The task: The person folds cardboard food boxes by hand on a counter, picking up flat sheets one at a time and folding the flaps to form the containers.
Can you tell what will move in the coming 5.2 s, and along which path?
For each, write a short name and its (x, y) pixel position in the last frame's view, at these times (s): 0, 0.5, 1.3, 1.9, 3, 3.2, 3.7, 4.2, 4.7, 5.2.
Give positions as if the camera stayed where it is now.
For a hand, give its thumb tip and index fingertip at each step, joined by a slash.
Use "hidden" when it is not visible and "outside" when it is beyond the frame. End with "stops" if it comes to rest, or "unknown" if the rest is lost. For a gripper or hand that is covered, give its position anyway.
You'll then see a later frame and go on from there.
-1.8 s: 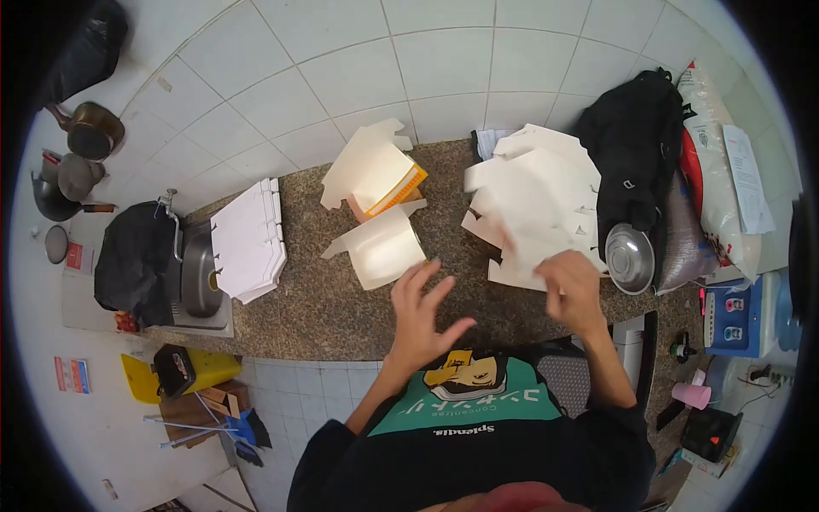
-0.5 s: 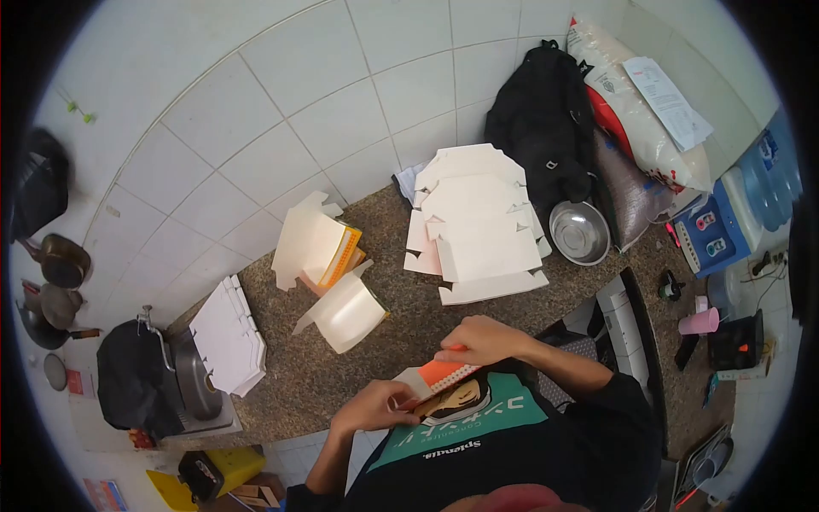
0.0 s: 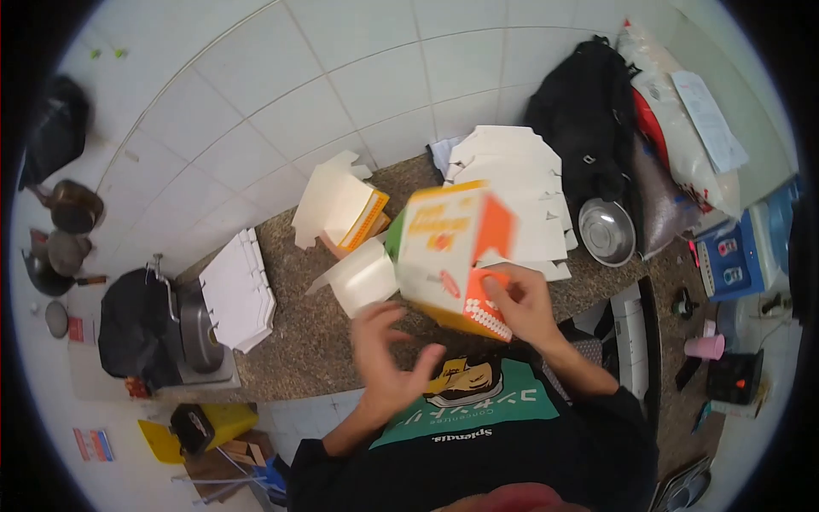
orange, yellow and green cardboard food box: (454, 256) (500, 247) (444, 276) (451, 316) (454, 324) (455, 327) (459, 264) (456, 282) (439, 263) (332, 215)
left hand: (437, 343)/(402, 307) (434, 302)/(409, 263) (381, 295)/(410, 297) (459, 362)/(458, 360) (406, 336)/(423, 340) (441, 337)/(442, 331) (448, 316)/(424, 285) (429, 293)/(409, 272) (317, 294)/(363, 270) (299, 257)/(321, 263)
right hand: (467, 288)/(467, 294) (470, 281)/(474, 263) (507, 343)/(480, 332) (467, 347)/(460, 333) (454, 317)/(456, 314) (457, 337)/(457, 312) (455, 302)/(452, 304) (458, 268)/(463, 268) (457, 326)/(445, 331) (497, 264)/(492, 245)

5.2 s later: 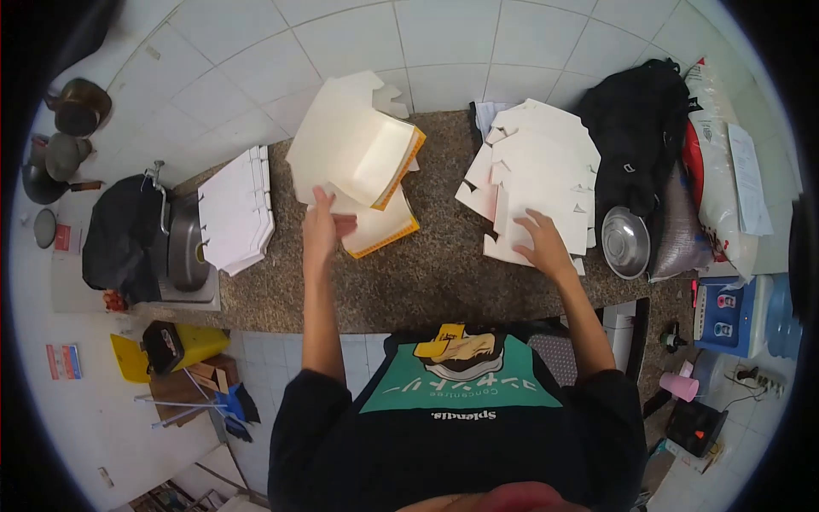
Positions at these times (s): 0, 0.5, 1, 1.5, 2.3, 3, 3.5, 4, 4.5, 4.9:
orange, yellow and green cardboard food box: (358, 147) (346, 187) stops
orange, yellow and green cardboard food box: (545, 192) (546, 192) (553, 192) (550, 161) (379, 372) (397, 368) (499, 217) (534, 233) (519, 238) (528, 316)
left hand: (317, 183)/(336, 195) (439, 285)/(436, 280) (449, 291)/(446, 281) (488, 261)/(477, 219) (471, 323)/(476, 335) (465, 307)/(467, 284) (458, 232)/(436, 195) (456, 240)/(446, 201) (415, 232)/(445, 242) (444, 342)/(462, 311)
right hand: (518, 241)/(518, 220) (530, 265)/(524, 254) (540, 222)/(541, 220) (581, 229)/(577, 218) (476, 305)/(488, 312) (471, 319)/(477, 309) (484, 225)/(484, 209) (465, 244)/(472, 222) (536, 350)/(519, 307) (509, 333)/(505, 317)

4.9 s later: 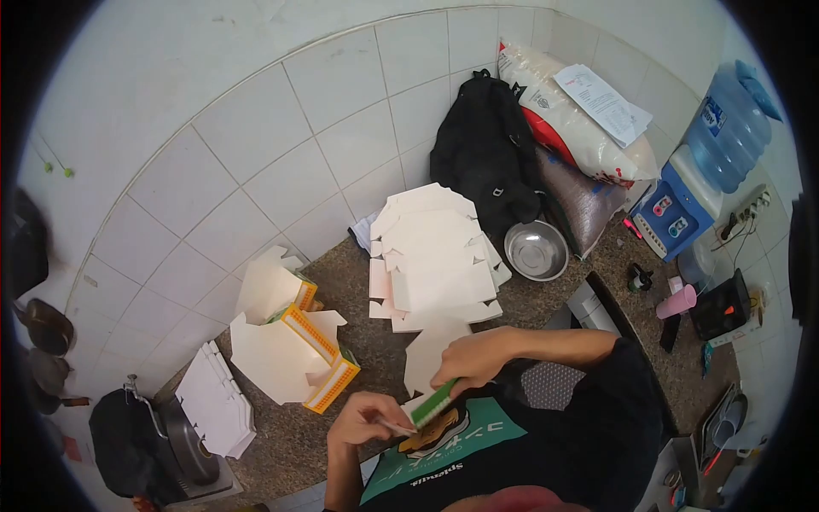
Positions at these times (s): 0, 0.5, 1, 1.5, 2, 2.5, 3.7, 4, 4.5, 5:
orange, yellow and green cardboard food box: (429, 384) (417, 408) (417, 425) (410, 384) (426, 350) (414, 345) (255, 364) stops
orange, yellow and green cardboard food box: (439, 266) (439, 266) (439, 266) (439, 266) (439, 266) (439, 266) (430, 260) (479, 219) (400, 360) (422, 398)
left hand: (399, 433)/(403, 404) (407, 414)/(418, 409) (421, 411)/(429, 411) (408, 393)/(407, 388) (410, 358)/(378, 328) (394, 353)/(368, 328) (370, 379)/(384, 376) (398, 378)/(399, 368) (398, 384)/(396, 378) (419, 402)/(429, 403)
right hand: (449, 399)/(440, 388) (434, 378)/(418, 368) (416, 406)/(419, 397) (427, 390)/(428, 371) (406, 359)/(406, 362) (404, 352)/(410, 351) (443, 289)/(454, 289) (473, 225)/(475, 223) (451, 354)/(450, 345) (427, 364)/(432, 360)

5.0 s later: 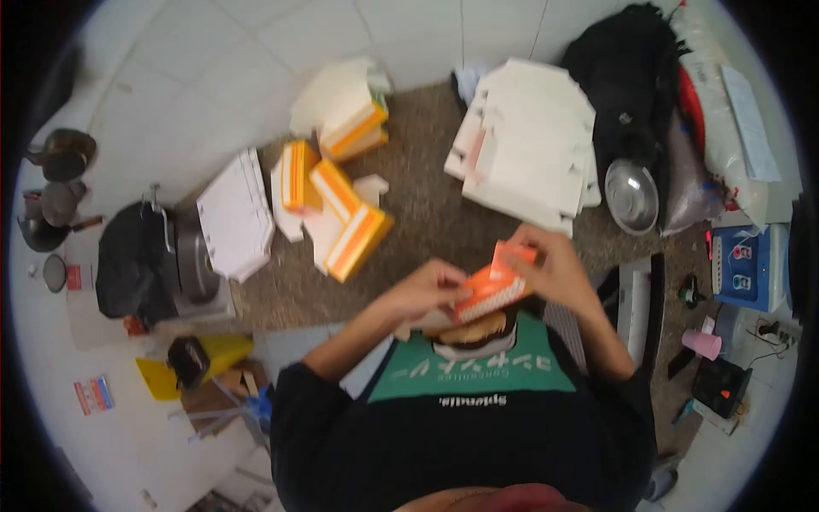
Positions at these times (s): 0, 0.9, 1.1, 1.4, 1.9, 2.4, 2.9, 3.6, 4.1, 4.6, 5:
orange, yellow and green cardboard food box: (486, 292) (468, 309) (480, 294) (471, 293) (518, 175) (505, 201) (474, 272) (462, 284) (464, 301) (450, 239) (477, 214)
left hand: (470, 289)/(477, 294) (489, 295)/(492, 306) (465, 319)/(458, 312) (478, 296)/(473, 273) (470, 218)/(439, 174) (451, 218)/(434, 173) (430, 251)/(439, 216) (461, 298)/(471, 300) (471, 306)/(471, 310) (469, 285)/(466, 274) (468, 232)/(443, 192)
right hand: (505, 254)/(511, 251) (489, 292)/(507, 292) (496, 270)/(515, 275) (474, 300)/(489, 283) (495, 189)/(497, 168) (463, 223)/(457, 192) (504, 277)/(497, 264) (500, 279)/(485, 260) (470, 289)/(473, 281) (471, 282)/(467, 242) (485, 213)/(487, 202)

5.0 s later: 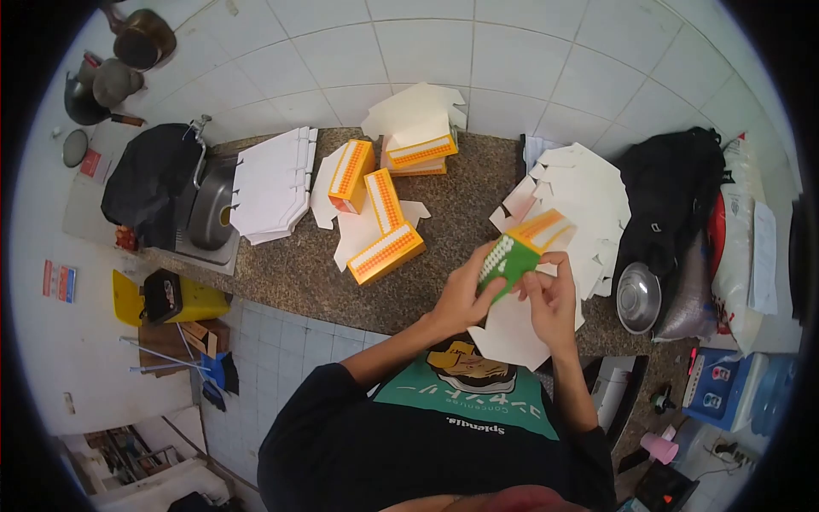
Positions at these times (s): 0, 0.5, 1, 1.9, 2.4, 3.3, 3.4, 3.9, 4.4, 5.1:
orange, yellow and green cardboard food box: (518, 269) (510, 269) (476, 166) stops
orange, yellow and green cardboard food box: (578, 211) (578, 211) (578, 211) (592, 233) (669, 193) (463, 346) (467, 347) (474, 330) (534, 257) (515, 262)
left hand: (505, 282)/(497, 240) (495, 273)/(487, 235) (409, 224)/(409, 224) (490, 291)/(491, 300) (503, 297)/(500, 290) (480, 347)/(477, 362) (480, 344)/(476, 354) (484, 319)/(492, 291) (481, 268)/(473, 228) (487, 278)/(475, 237)
right hand: (527, 271)/(531, 262) (508, 268)/(510, 261) (563, 214)/(559, 209) (597, 231)/(593, 238) (628, 235)/(630, 229) (486, 341)/(495, 344) (486, 340)/(500, 344) (485, 331)/(495, 322) (517, 259)/(521, 248) (508, 261)/(511, 248)

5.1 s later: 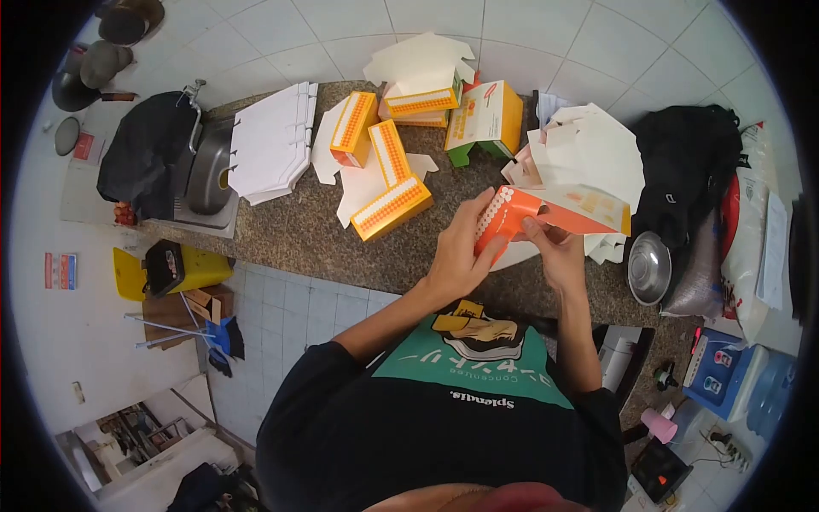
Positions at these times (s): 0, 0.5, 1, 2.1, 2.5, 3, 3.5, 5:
orange, yellow and green cardboard food box: (544, 218) (537, 209) (525, 187) (497, 288) (492, 291) (477, 297) (471, 226) (457, 206)
left hand: (502, 235)/(489, 190) (503, 222)/(497, 186) (449, 190)/(472, 188) (468, 310)/(480, 307) (481, 312)/(490, 315) (477, 298)/(479, 302) (479, 284)/(470, 273) (426, 200)/(402, 157)
right hand: (524, 218)/(528, 204) (514, 216)/(503, 203) (577, 288)/(579, 256) (543, 288)/(552, 283) (500, 295)/(496, 269) (494, 285)/(499, 281) (489, 287)/(492, 250) (500, 267)/(491, 265)

